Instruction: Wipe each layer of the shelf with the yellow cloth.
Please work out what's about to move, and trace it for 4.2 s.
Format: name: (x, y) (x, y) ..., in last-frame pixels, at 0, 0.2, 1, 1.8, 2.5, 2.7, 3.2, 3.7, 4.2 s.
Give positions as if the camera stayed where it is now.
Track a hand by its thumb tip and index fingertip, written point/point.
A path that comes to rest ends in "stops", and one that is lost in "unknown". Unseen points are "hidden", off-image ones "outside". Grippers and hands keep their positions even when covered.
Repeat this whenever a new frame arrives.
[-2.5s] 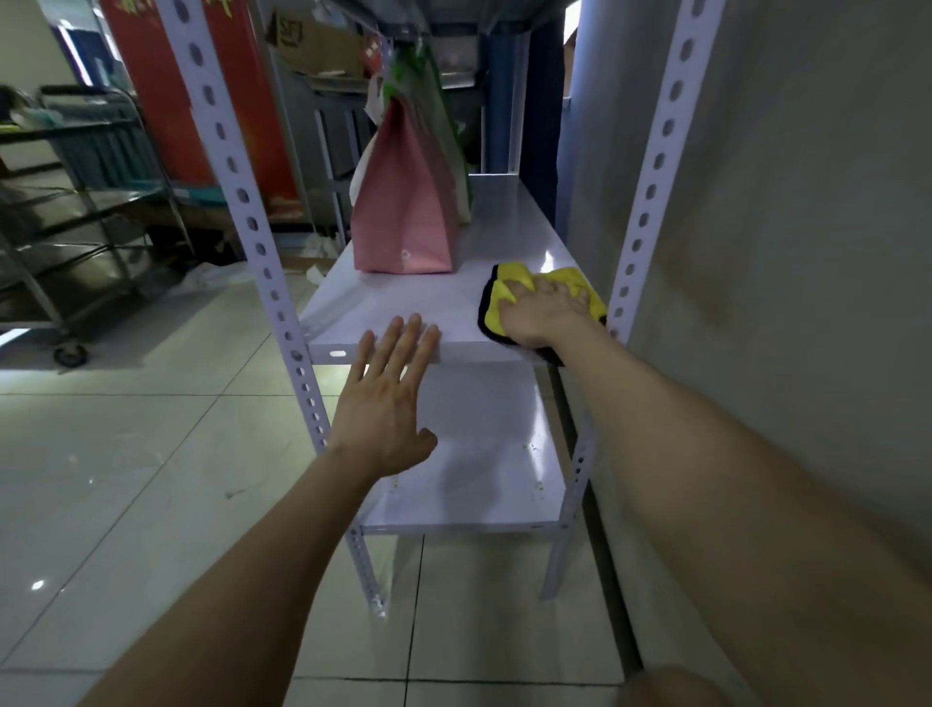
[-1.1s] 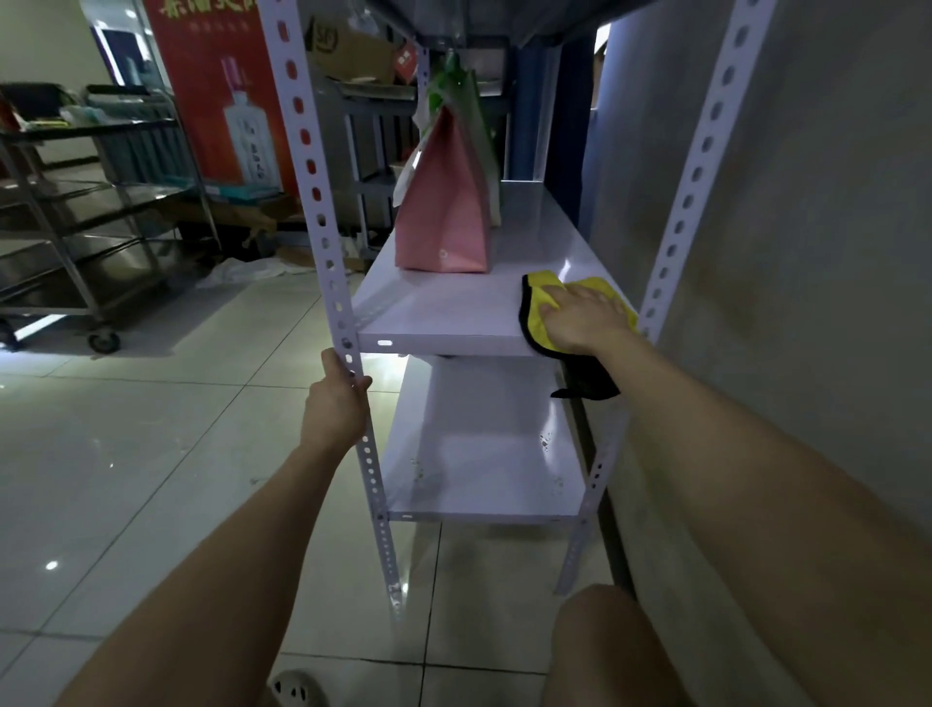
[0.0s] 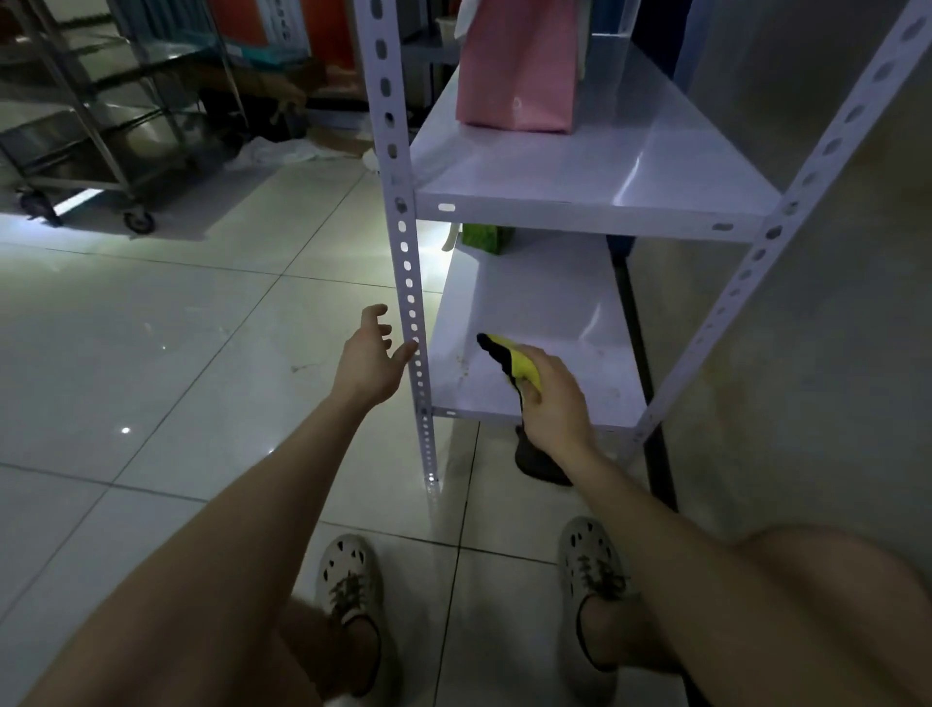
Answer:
yellow cloth with black trim: (524, 394) (516, 370) (474, 341) (590, 402) (592, 333) (590, 361) (488, 383) (472, 357) (542, 401)
left hand: (417, 343)/(383, 309) (422, 340)/(392, 302) (426, 331)/(401, 304) (485, 416)/(481, 394) (443, 439)/(475, 396) (446, 435)/(477, 397) (402, 399)/(389, 373) (417, 354)/(408, 332) (432, 399)/(410, 369)
right hand: (526, 381)/(513, 351) (520, 350)/(512, 323) (441, 347)/(441, 328) (562, 404)/(565, 381) (567, 338)/(574, 320) (563, 366)/(569, 345) (461, 391)/(461, 367) (446, 363)/(446, 342) (513, 408)/(516, 380)

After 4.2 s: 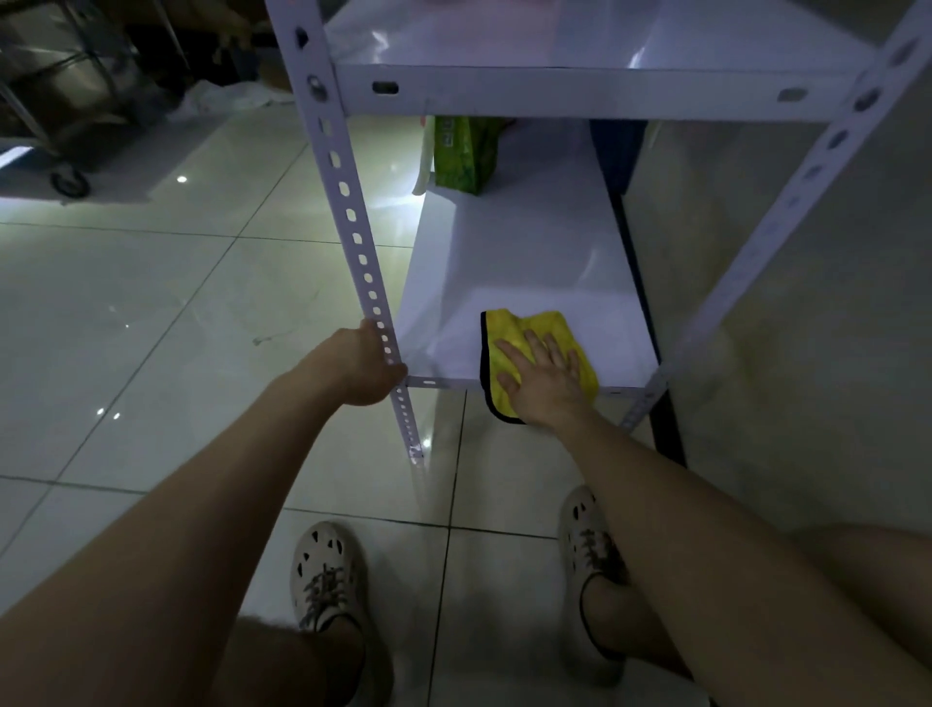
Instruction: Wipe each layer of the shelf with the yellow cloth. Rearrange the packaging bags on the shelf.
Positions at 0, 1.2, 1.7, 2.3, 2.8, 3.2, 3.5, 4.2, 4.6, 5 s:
left hand: (403, 367)/(375, 332) (181, 604)/(171, 541) (268, 554)/(261, 501) outside unknown
right hand: (503, 372)/(505, 339) (339, 557)/(353, 472) (307, 556)/(313, 489) (34, 312)/(125, 247) unknown

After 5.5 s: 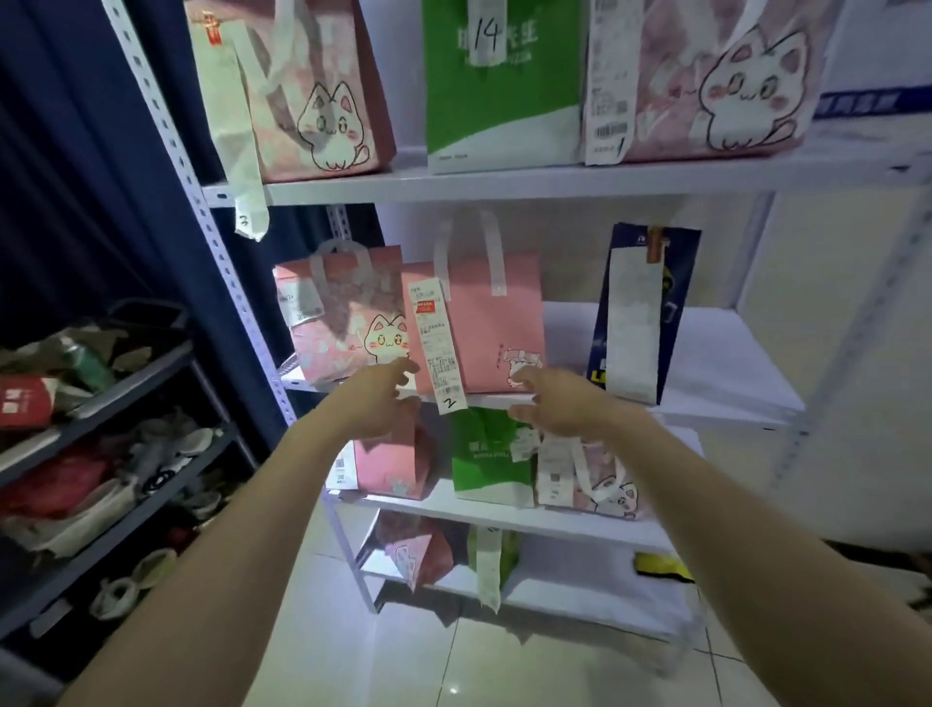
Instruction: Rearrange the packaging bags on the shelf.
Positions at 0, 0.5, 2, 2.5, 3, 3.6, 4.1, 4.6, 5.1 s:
green bag numbered 14: (504, 76) (504, 76) (434, 39) (575, 177) (794, 375) (767, 351) (751, 329) (676, 322) (684, 323)
dark blue bag with long receipt: (642, 312) (642, 312) (642, 312) (642, 312) (642, 312) (634, 311) (613, 311) (563, 312) (566, 313)
left hand: (415, 398)/(418, 365) (435, 303)/(435, 279) (355, 146)/(356, 154) (470, 291)/(467, 295) (640, 423)/(634, 409) (622, 371)/(613, 351) (583, 359)/(584, 346) (548, 362)/(543, 345) (555, 383)/(551, 357)
right hand: (511, 408)/(515, 375) (540, 331)/(553, 297) (495, 136)/(512, 126) (658, 305)/(642, 285) (873, 498)/(858, 461) (840, 441)/(832, 415) (796, 421)/(784, 397) (749, 406)/(734, 375) (743, 394)/(743, 376)

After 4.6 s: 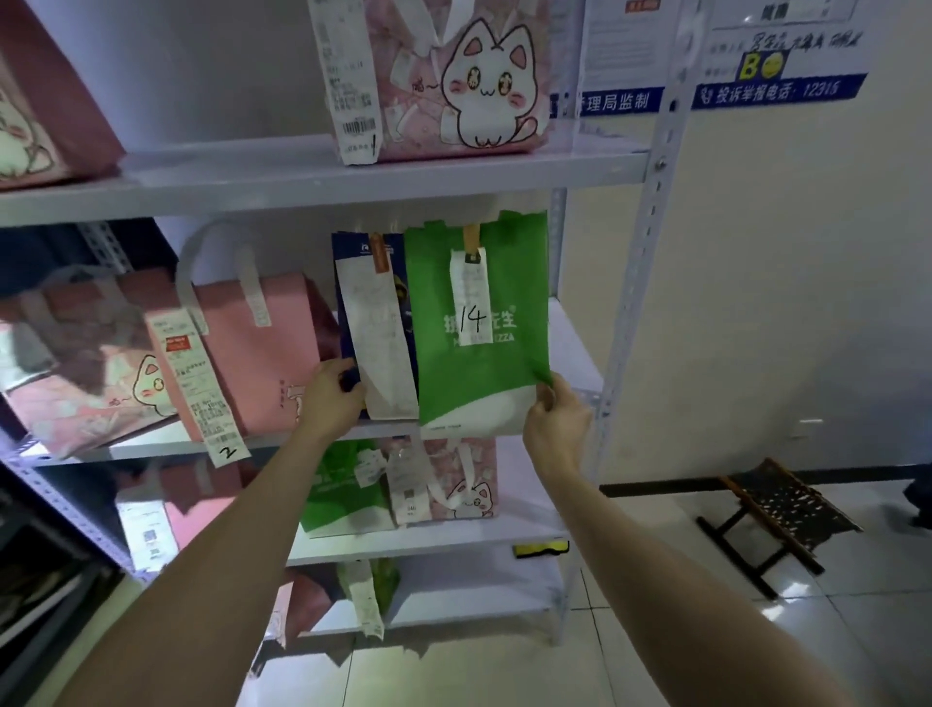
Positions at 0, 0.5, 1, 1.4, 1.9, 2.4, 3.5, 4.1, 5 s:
green bag numbered 14: (479, 325) (491, 324) stops
pink cat bag numbered 1: (437, 70) (437, 70) (437, 70) (408, 22) (157, 33) (122, 35) (160, 44) stops
pink cat bag numbered 3: (41, 102) (41, 102) (41, 102) (41, 102) (41, 102) (41, 102) (19, 80) outside (407, 32)
left hand: (360, 385)/(356, 365) (363, 408)/(359, 380) (341, 235)/(338, 211) (383, 137)/(331, 59) (171, 173)/(111, 100) (107, 197)/(50, 116) outside outside (225, 206)/(171, 88)
right hand: (551, 401)/(536, 372) (549, 388)/(550, 369) (514, 168)/(529, 150) (455, 110)/(546, 66) (254, 152)/(303, 105) (220, 156)/(296, 92) outside/(44, 63) outside (397, 223)/outside

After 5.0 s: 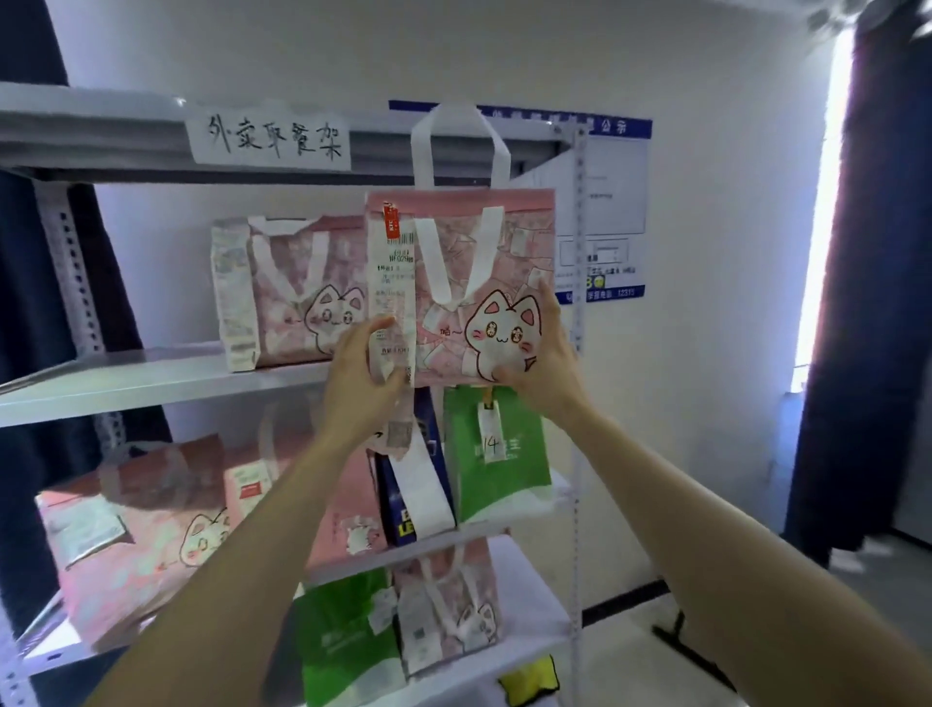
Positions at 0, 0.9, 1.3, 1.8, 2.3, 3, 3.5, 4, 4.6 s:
pink cat bag numbered 1: (291, 292) (291, 292) (291, 292) (291, 292) (283, 288) (84, 306) (78, 310) stops
pink cat bag numbered 3: (462, 287) (482, 282) (477, 280) (491, 280) (491, 280) (491, 280) (491, 280) (491, 280) (459, 282)
left hand: (406, 370)/(394, 319) (465, 344)/(453, 305) (461, 337)/(447, 300) (332, 324)/(322, 292) (261, 349)/(227, 308) (29, 403)/outside (124, 346)/(106, 299) (426, 324)/(406, 290) (451, 343)/(428, 294)
right hand: (497, 370)/(544, 282) (523, 331)/(547, 271) (524, 314)/(547, 266) (405, 306)/(414, 266) (308, 347)/(326, 289) (113, 373)/(127, 310) (213, 333)/(219, 283) (476, 295)/(491, 265) (491, 332)/(502, 293)

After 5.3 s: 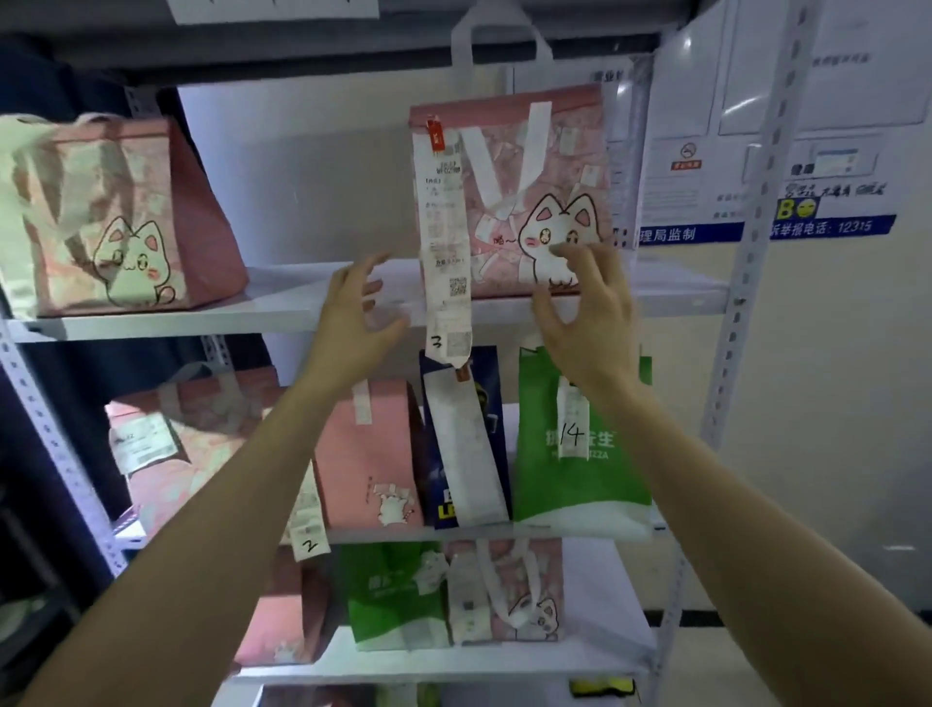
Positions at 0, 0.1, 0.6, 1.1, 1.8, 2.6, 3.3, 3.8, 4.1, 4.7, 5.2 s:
plain pink bag numbered 2: (361, 459) (361, 459) (361, 459) (335, 463) (212, 397) (279, 215) (321, 210) (321, 222) stops
left hand: (408, 314)/(388, 252) (375, 333)/(358, 276) (285, 483)/(275, 447) (281, 535)/(270, 497) (131, 504)/(92, 434) (244, 311)/(210, 240) (289, 293)/(261, 230) (250, 296)/(229, 244) (245, 397)/(247, 354) (229, 596)/(242, 552) (234, 536)/(249, 498)
right hand: (540, 287)/(553, 252) (496, 316)/(502, 287) (372, 486)/(385, 447) (370, 520)/(385, 453) (258, 478)/(338, 370) (317, 279)/(374, 180) (361, 277)/(411, 186) (362, 268)/(410, 195) (373, 367)/(386, 344) (319, 580)/(338, 544) (301, 535)/(320, 504)

